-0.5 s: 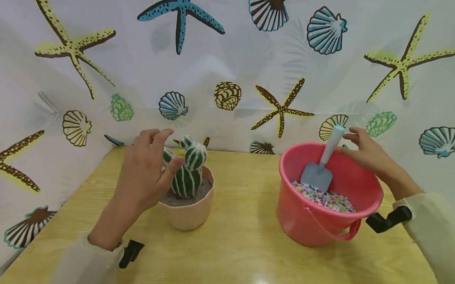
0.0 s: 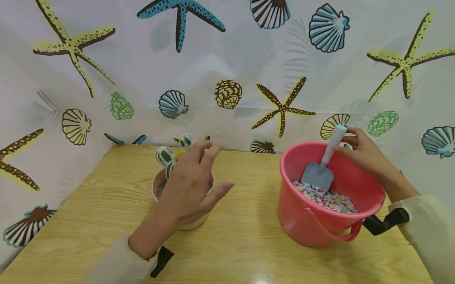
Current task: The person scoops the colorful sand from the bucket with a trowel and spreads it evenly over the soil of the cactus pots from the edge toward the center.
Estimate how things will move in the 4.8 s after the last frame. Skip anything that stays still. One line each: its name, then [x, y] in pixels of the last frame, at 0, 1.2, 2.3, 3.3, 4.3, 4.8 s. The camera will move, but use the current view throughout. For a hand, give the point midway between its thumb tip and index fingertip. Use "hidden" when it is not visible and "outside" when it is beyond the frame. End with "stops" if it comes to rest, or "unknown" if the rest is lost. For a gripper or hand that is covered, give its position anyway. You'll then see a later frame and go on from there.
light blue plastic trowel: [323, 164] [325, 166] [341, 165] [334, 173] [328, 178] [330, 176]
left hand: [216, 161] [274, 163] [273, 161] [278, 168] stops
right hand: [314, 137] [315, 137] [327, 135] [326, 141] [315, 147] [322, 143]

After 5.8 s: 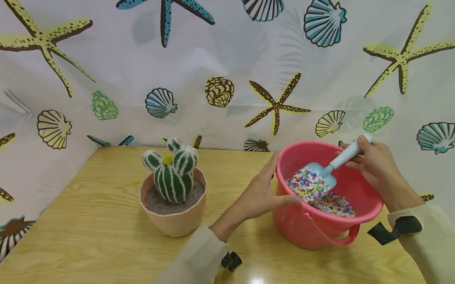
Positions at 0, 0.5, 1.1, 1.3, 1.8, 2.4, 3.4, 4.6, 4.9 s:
light blue plastic trowel: [331, 167] [335, 163] [339, 163] [338, 164] [338, 161] [337, 153] [323, 143] [294, 138] [282, 139]
left hand: [274, 169] [272, 169] [270, 170] [271, 170] [270, 171] [258, 174] [202, 203] [147, 192] [148, 189]
right hand: [329, 137] [338, 132] [336, 130] [337, 133] [339, 130] [341, 124] [330, 116] [304, 112] [294, 113]

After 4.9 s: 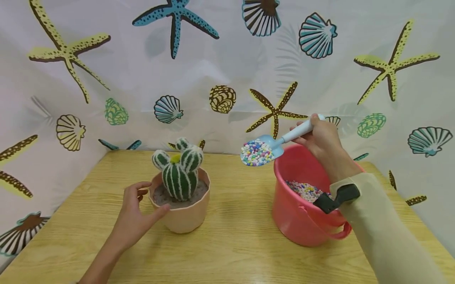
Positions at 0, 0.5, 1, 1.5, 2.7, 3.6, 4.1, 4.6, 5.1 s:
light blue plastic trowel: [281, 141] [267, 143] [258, 146] [250, 149] [237, 157] [233, 155] [231, 157] [234, 155] [248, 147]
right hand: [291, 117] [280, 119] [270, 122] [263, 123] [246, 129] [239, 122] [234, 126] [237, 124] [252, 113]

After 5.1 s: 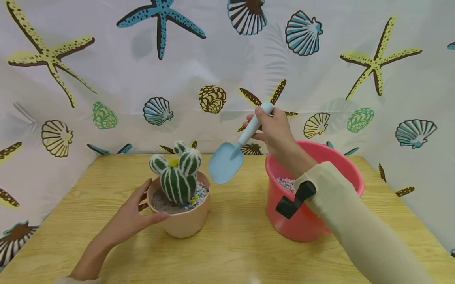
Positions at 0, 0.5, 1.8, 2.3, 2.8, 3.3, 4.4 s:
light blue plastic trowel: [238, 146] [260, 141] [300, 136] [318, 142] [325, 148] [328, 153] [325, 164]
left hand: [154, 187] [150, 188] [159, 196] [192, 195] [218, 192] [234, 185] [258, 165]
right hand: [241, 112] [261, 108] [300, 103] [316, 110] [321, 115] [317, 122] [306, 137]

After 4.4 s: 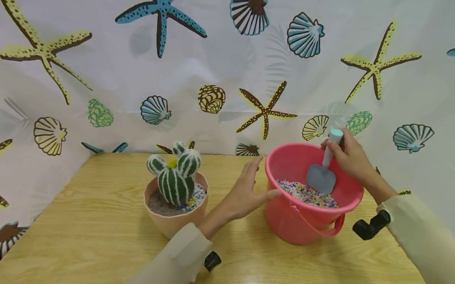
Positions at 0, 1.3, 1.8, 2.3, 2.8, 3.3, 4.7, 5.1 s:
light blue plastic trowel: [325, 166] [330, 180] [322, 178] [318, 173] [317, 173] [317, 169] [308, 176] [312, 173]
right hand: [306, 139] [316, 146] [313, 146] [317, 143] [314, 143] [317, 140] [305, 145] [308, 146]

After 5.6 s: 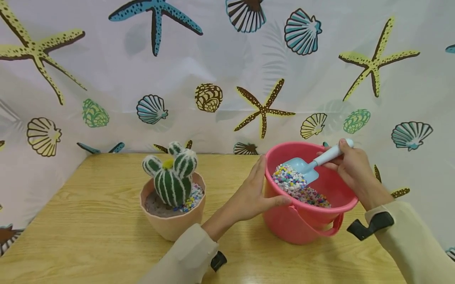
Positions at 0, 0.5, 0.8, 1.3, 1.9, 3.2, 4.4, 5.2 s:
light blue plastic trowel: [313, 164] [314, 159] [312, 155] [309, 153] [298, 153] [265, 158] [247, 161] [248, 161]
right hand: [314, 140] [317, 136] [316, 134] [315, 132] [309, 133] [280, 136] [263, 138] [264, 139]

